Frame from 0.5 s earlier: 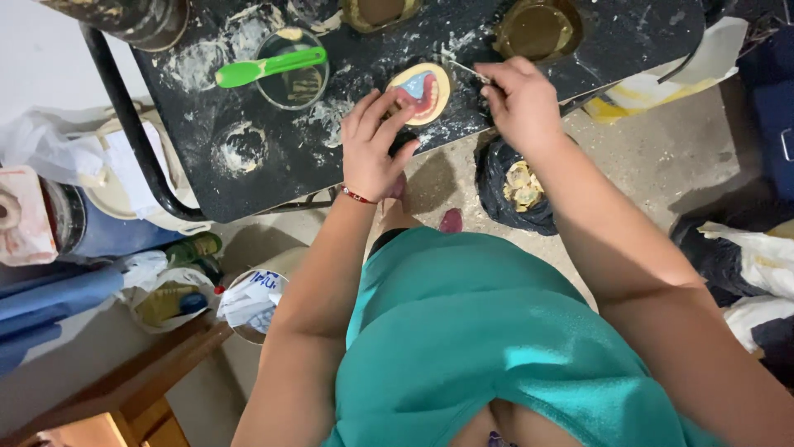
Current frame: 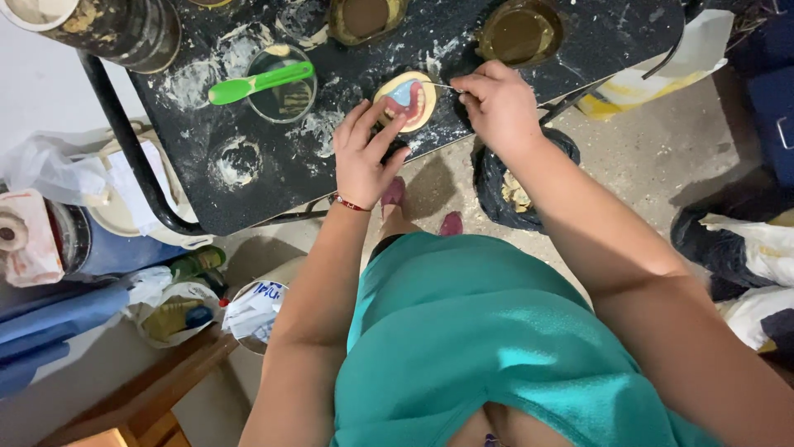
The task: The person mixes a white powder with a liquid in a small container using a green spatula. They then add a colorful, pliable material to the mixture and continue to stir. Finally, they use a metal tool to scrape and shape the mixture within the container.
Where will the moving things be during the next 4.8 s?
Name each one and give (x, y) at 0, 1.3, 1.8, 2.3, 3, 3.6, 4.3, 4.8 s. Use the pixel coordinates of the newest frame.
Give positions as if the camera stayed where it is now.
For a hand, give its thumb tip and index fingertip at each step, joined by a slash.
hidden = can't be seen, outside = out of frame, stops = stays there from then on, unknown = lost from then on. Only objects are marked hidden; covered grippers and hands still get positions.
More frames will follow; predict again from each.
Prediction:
thin metal scraping tool: (447, 87) (330, 103) (380, 62) (448, 97) (450, 128) (392, 140) (465, 69) (454, 86)
left hand: (409, 145)/(403, 117) (333, 132)/(265, 48) (331, 114)/(269, 26) (394, 142)/(392, 61) (424, 140)/(400, 68) (317, 137)/(261, 53) (361, 139)/(315, 53) (412, 197)/(370, 99)
right hand: (468, 96)/(453, 81) (356, 117)/(334, 99) (402, 93)/(390, 67) (459, 115)/(456, 99) (461, 146)/(456, 132) (398, 150)/(396, 132) (459, 91)/(457, 94) (453, 94)/(441, 107)

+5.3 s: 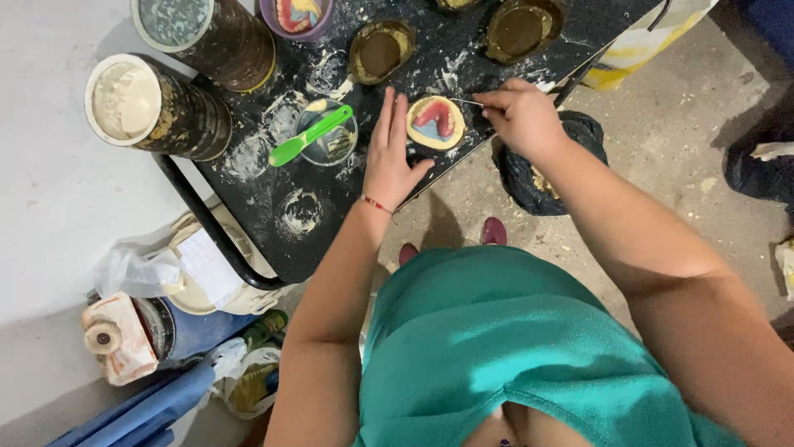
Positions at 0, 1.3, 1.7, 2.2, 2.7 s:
thin metal scraping tool: (471, 102) (482, 142) (410, 143) (386, 115) (485, 115)
left hand: (435, 162)/(402, 98) (450, 158)/(414, 97) (368, 156)/(298, 100) (371, 146)/(307, 87) (441, 154)/(420, 85)
right hand: (487, 113)/(476, 95) (493, 153)/(484, 141) (422, 148)/(410, 137) (420, 127)/(402, 113) (499, 127)/(493, 112)

